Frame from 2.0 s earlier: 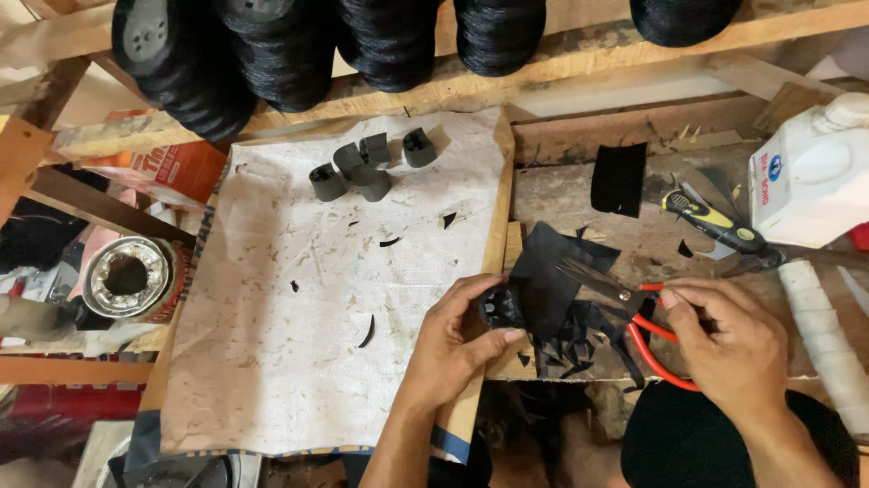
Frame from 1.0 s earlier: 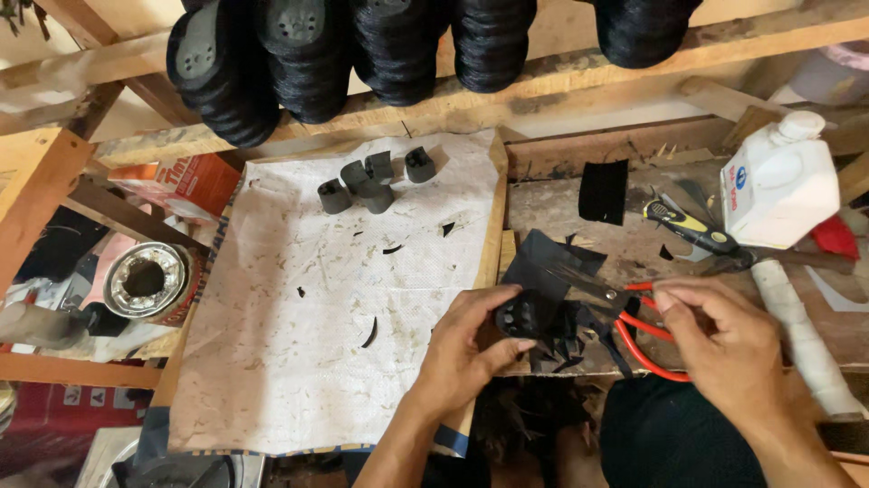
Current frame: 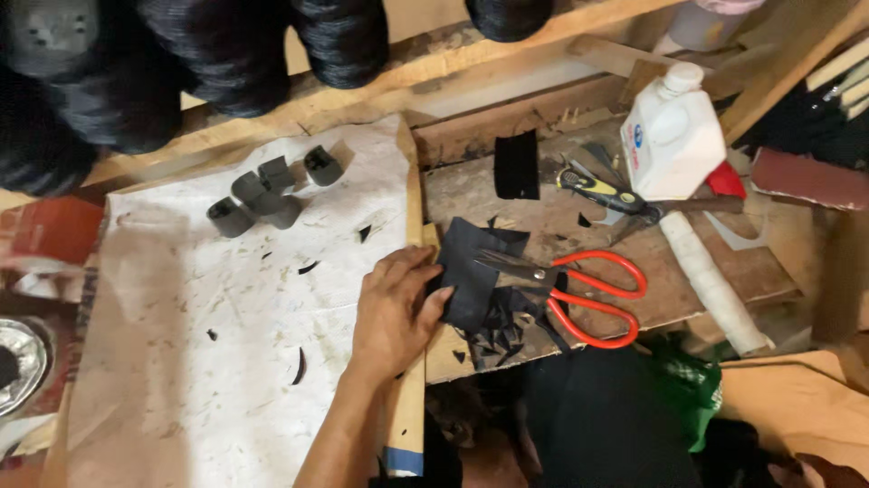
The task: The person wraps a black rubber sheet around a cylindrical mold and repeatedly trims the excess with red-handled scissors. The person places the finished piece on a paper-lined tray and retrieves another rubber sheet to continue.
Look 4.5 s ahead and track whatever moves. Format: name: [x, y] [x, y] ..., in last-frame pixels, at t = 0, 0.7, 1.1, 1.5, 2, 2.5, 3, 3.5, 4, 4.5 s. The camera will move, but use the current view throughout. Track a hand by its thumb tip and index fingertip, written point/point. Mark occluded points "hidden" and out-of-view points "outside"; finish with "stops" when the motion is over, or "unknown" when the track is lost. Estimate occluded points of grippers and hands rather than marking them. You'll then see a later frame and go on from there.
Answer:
red-handled scissors: [565, 283] [545, 267] [558, 266] [579, 258] [579, 258] [579, 258] [555, 264] [565, 260] stops
black rubber sheet: [467, 271] [465, 252] [399, 241] [409, 246] [421, 254] [430, 263] [412, 318] [438, 317] [497, 312] [493, 324]
left hand: [446, 294]/[436, 270] [451, 286]/[446, 288] [359, 249]/[372, 243] [374, 250]/[387, 246] [366, 244]/[383, 244] [376, 254]/[342, 215] [413, 309]/[406, 309] [433, 324]/[431, 292] [359, 244]/[385, 267] [294, 203]/[267, 176]
right hand: [751, 444]/[772, 430] [552, 293]/[551, 259] [557, 290]/[563, 261] [478, 274]/[486, 219] [461, 259]/[459, 238] [453, 268]/[442, 258] [544, 286]/[552, 264] [549, 311]/[551, 285] [505, 283]/[509, 289] [504, 305]/[508, 303]

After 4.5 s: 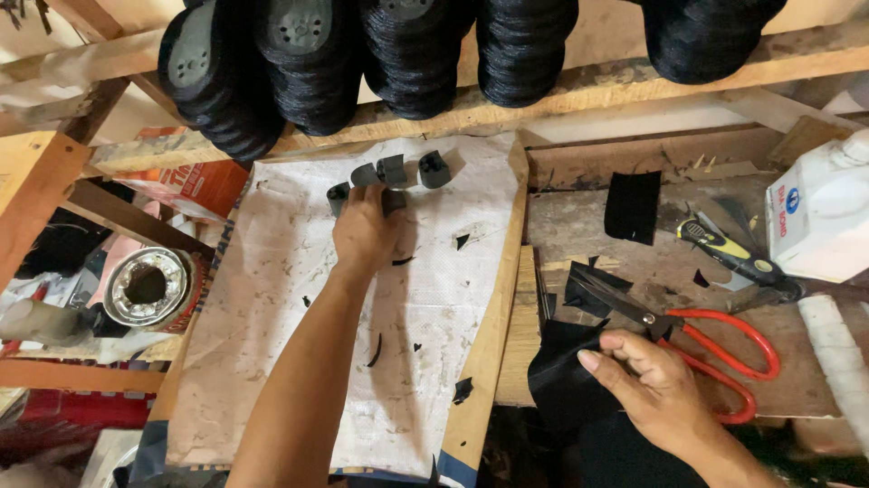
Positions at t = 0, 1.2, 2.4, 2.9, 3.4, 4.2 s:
black rubber sheet: [570, 375] hidden [623, 479] [618, 474] [616, 471] [609, 475]
gray cylindrical heel mold: [391, 201] [543, 433] [562, 454] [562, 453] [563, 457] [556, 451]
left hand: [402, 210]/[384, 181] [530, 443]/[532, 389] [562, 472]/[564, 411] [564, 478]/[566, 415] outside/[569, 416] [578, 468]/[567, 420]
right hand: [589, 360]/[592, 358] [634, 474]/[627, 467] [612, 459]/[613, 449] [610, 452]/[616, 445] [610, 455]/[613, 446] [598, 458]/[601, 446]

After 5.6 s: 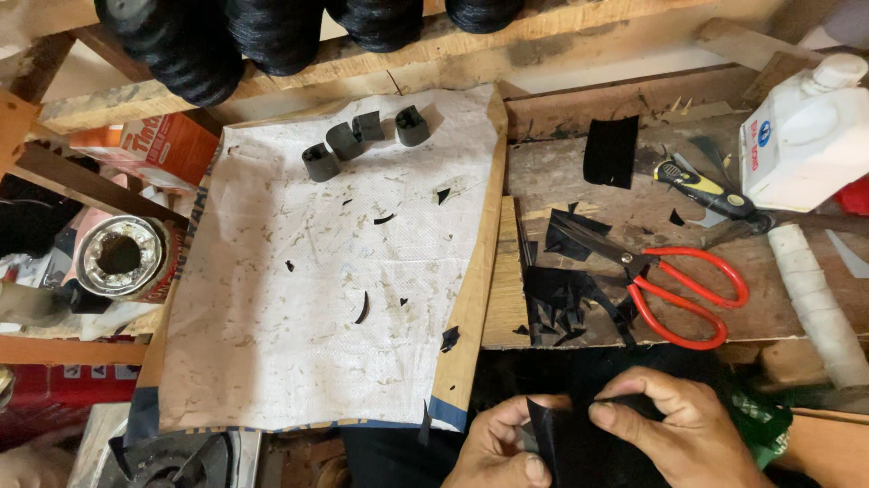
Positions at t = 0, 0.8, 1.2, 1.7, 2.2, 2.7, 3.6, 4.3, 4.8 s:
black rubber sheet: [581, 445] [587, 462] [583, 465] [588, 455] [592, 448] [596, 463] [585, 454] [570, 453] [562, 437]
gray cylindrical heel mold: [528, 436] [561, 417] [549, 429] [557, 412] [568, 418] [570, 428] [555, 413] [555, 430] [546, 424]
left hand: [544, 462]/[567, 403] [556, 471]/[544, 418] outside/[562, 447] [558, 487]/[572, 455] [574, 459]/[554, 420] [567, 480]/[558, 438] [584, 475]/[574, 417] outside/[568, 456] [574, 479]/[533, 387]
right hand: [599, 413]/[602, 404] [635, 472]/[628, 430] [610, 444]/[614, 423] [605, 430]/[606, 421] [591, 452]/[595, 417] [616, 450]/[625, 432] outside/[607, 441] [591, 482]/[591, 461] [585, 470]/[584, 445]

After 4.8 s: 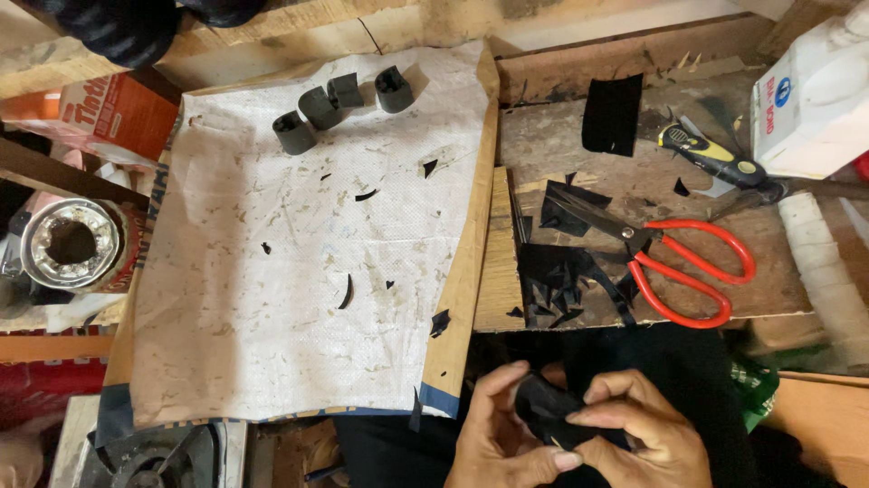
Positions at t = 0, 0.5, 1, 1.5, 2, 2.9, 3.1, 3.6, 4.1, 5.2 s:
red-handled scissors: [649, 247] [649, 247] [649, 244] [657, 252] [631, 429] [605, 438] [603, 438] [594, 426] [595, 428] [645, 296]
black rubber sheet: [557, 415] [539, 406] [540, 401] [525, 363] [530, 355] [530, 360] [530, 362] [544, 377] [545, 377] [530, 372]
gray cylindrical heel mold: [540, 403] [527, 394] [529, 387] [514, 356] [516, 348] [519, 353] [519, 355] [532, 369] [533, 369] [516, 367]
left hand: [569, 459]/[527, 366] [536, 428]/[510, 361] [533, 422]/[523, 355] [525, 387]/[497, 325] [532, 380]/[500, 320] [538, 386]/[513, 329] [533, 387]/[508, 334] [551, 399]/[527, 332] [554, 401]/[531, 334] [541, 411]/[510, 324]
right hand: [579, 445]/[578, 421] [601, 401]/[596, 396] [687, 271]/[705, 239] [683, 290]/[685, 264] [625, 437]/[614, 444] [607, 456]/[595, 452] [612, 457]/[598, 453] [607, 447]/[588, 450] [606, 465]/[586, 442] [652, 343]/[676, 319]

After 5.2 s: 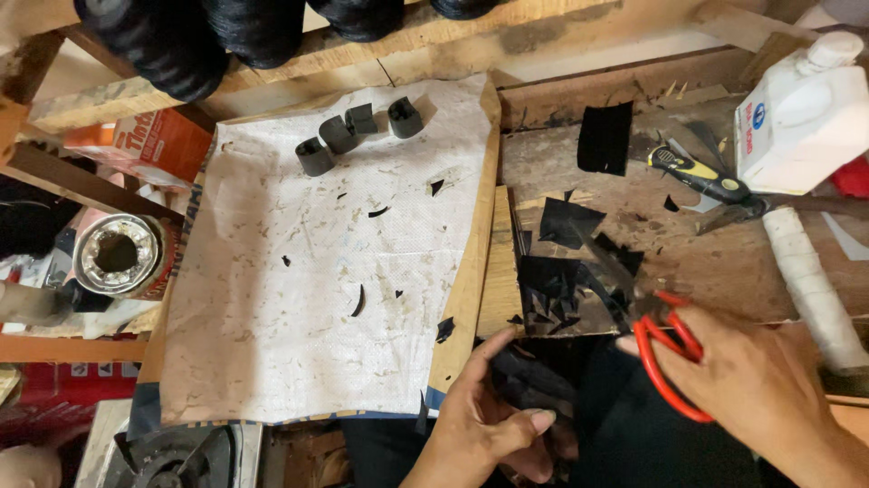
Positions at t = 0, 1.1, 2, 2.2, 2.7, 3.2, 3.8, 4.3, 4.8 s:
red-handled scissors: [642, 308] [650, 241] [650, 241] [650, 241] [643, 241] [644, 370] [607, 444] stops
black rubber sheet: [531, 378] [537, 403] [547, 416] [532, 415] [516, 410] [493, 389] [503, 394] stops
gray cylindrical heel mold: [517, 374] [526, 403] [537, 414] [525, 415] [512, 406] [493, 386] [501, 394] stops
left hand: [541, 414]/[512, 334] [548, 424]/[536, 374] [562, 443]/[552, 383] [532, 428]/[521, 399] [520, 423]/[526, 368] [513, 411]/[479, 336] [536, 409]/[488, 354] [542, 413]/[488, 354] [541, 417]/[488, 355]
right hand: [651, 354]/[674, 331] [569, 435]/[581, 426] [584, 421]/[574, 389] [643, 352]/[650, 320] [670, 294]/[690, 262] [646, 445]/[651, 413] [635, 474]/[623, 431] [623, 474]/[614, 435] [630, 474]/[619, 440]

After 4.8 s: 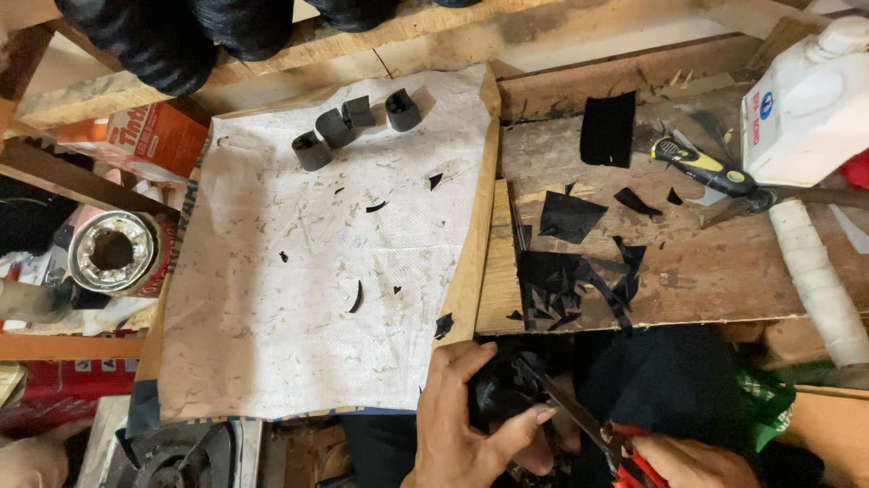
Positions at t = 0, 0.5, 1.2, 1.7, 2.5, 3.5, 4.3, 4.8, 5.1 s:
black rubber sheet: [502, 392] [522, 409] [517, 410] [519, 410] [500, 408] [494, 404] [496, 404] stops
gray cylindrical heel mold: [501, 393] [520, 411] [516, 411] [518, 411] [499, 409] [493, 404] [495, 406] stops
left hand: [540, 414]/[487, 351] [561, 434]/[518, 366] [556, 432]/[513, 360] [558, 438]/[512, 362] [544, 436]/[492, 371] [532, 430]/[485, 366] [530, 433]/[489, 365] [519, 426]/[489, 356] [523, 429]/[497, 358]
right hand: [631, 469]/[621, 435] [608, 474]/[609, 416] [606, 482]/[610, 416] [621, 464]/[611, 414] [631, 470]/[615, 429] [627, 462]/[609, 422] [632, 472]/[620, 439] [627, 474]/[610, 426] [630, 468]/[613, 426]

